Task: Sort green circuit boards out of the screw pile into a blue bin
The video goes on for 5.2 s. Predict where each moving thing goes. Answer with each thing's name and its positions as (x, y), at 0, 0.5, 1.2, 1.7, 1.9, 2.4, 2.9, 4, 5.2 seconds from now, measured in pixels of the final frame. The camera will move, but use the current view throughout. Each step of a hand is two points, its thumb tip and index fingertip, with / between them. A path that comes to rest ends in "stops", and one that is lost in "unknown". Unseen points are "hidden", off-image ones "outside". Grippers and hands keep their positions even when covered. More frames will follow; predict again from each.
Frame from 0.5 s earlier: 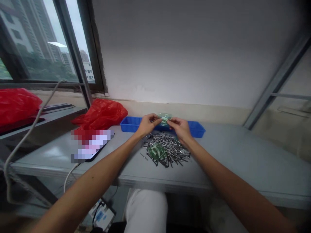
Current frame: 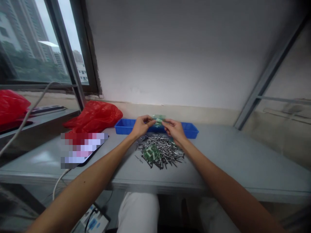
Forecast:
green circuit board packet: (158, 121) (160, 122) (160, 113) (153, 122) (154, 122) (156, 122) (159, 122) hidden hidden
green circuit board packet: hidden (175, 142) (175, 142) (175, 142) (175, 142) (175, 142) (172, 140) (158, 121) (159, 124)
left hand: (156, 122)/(154, 122) (157, 122)/(154, 122) (145, 116)/(145, 113) (145, 119)/(147, 117) (145, 120)/(147, 117) (155, 128)/(156, 125) (156, 128)/(156, 124) (155, 121)/(153, 123) (154, 120)/(156, 120)
right hand: (162, 122)/(161, 121) (161, 125)/(164, 118) (164, 114)/(164, 109) (159, 123)/(155, 123) unknown

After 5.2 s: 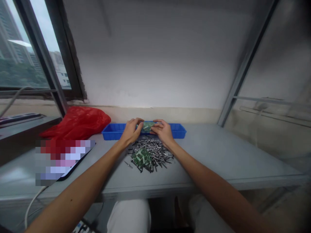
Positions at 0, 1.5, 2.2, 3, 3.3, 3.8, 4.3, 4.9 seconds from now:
green circuit board packet: (148, 127) (141, 125) (143, 126) (147, 125) hidden hidden hidden hidden
green circuit board packet: (141, 158) (141, 158) (141, 158) (140, 157) (141, 133) (146, 126) (148, 125) (149, 126)
left hand: (143, 123)/(145, 123) (136, 119)/(138, 125) (146, 133)/(145, 129) (140, 127)/(142, 122) (137, 122)/(138, 117) (144, 124)/(143, 126) (147, 126)/(146, 129) (145, 127)/(145, 126)
right hand: (151, 128)/(154, 122) (145, 124)/(146, 128) (145, 127)/(145, 130) (142, 162)/(133, 155) (141, 133)/(141, 130) (148, 126)/(150, 124) (148, 126)/(150, 127) (153, 121)/(152, 126)

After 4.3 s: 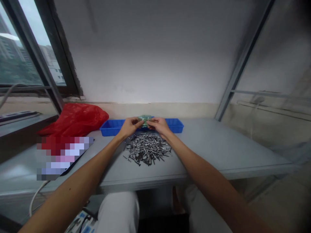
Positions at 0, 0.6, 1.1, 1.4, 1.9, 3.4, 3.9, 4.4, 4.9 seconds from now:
left hand: (144, 122)/(143, 125) (142, 123)/(143, 122) (144, 123)/(143, 120) (142, 123)/(141, 121) (143, 122)/(141, 118) (130, 122)/(129, 121) (131, 123)/(130, 124) (127, 120)/(127, 117) (127, 121)/(126, 124)
right hand: (145, 122)/(148, 123) (151, 117)/(149, 121) (147, 124)/(149, 117) (145, 123)/(145, 122) (151, 121)/(147, 120) (133, 132)/(133, 122) (134, 129)/(133, 122) unknown

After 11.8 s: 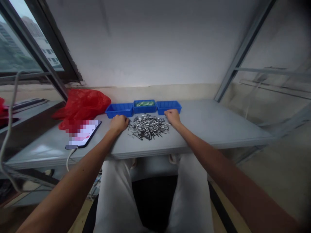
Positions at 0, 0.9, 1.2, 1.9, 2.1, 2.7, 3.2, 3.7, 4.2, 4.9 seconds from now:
left hand: (127, 119)/(125, 122) (127, 119)/(125, 124) (127, 119)/(125, 123) (127, 120)/(125, 125) (127, 119)/(125, 124) (125, 118)/(125, 122) (128, 116)/(127, 121) (130, 116)/(128, 122) (131, 117)/(128, 123) (142, 108)/(141, 111)
right hand: (165, 112)/(168, 117) (164, 113)/(169, 116) (164, 114)/(168, 117) (164, 114)/(169, 117) (164, 114)/(168, 117) (163, 115)/(168, 118) (163, 114)/(168, 117) (163, 114)/(168, 117) (161, 111)/(167, 117) (147, 116)/(140, 115)

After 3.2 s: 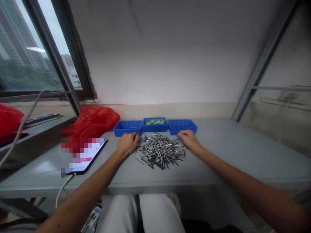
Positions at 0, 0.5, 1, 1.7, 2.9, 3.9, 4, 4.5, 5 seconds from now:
left hand: (138, 134)/(136, 139) (139, 135)/(137, 141) (141, 136)/(137, 142) (154, 126)/(152, 129) (154, 129)/(155, 132) (156, 131)/(157, 134) (157, 130)/(157, 133) (158, 126)/(158, 130) (158, 126)/(158, 128)
right hand: (178, 134)/(183, 138) (177, 134)/(184, 137) (175, 131)/(183, 138) (159, 136)/(151, 134) (160, 137)/(155, 139) (161, 129)/(157, 129) (160, 129)/(157, 129) (157, 131)/(156, 127) (158, 129)/(157, 124)

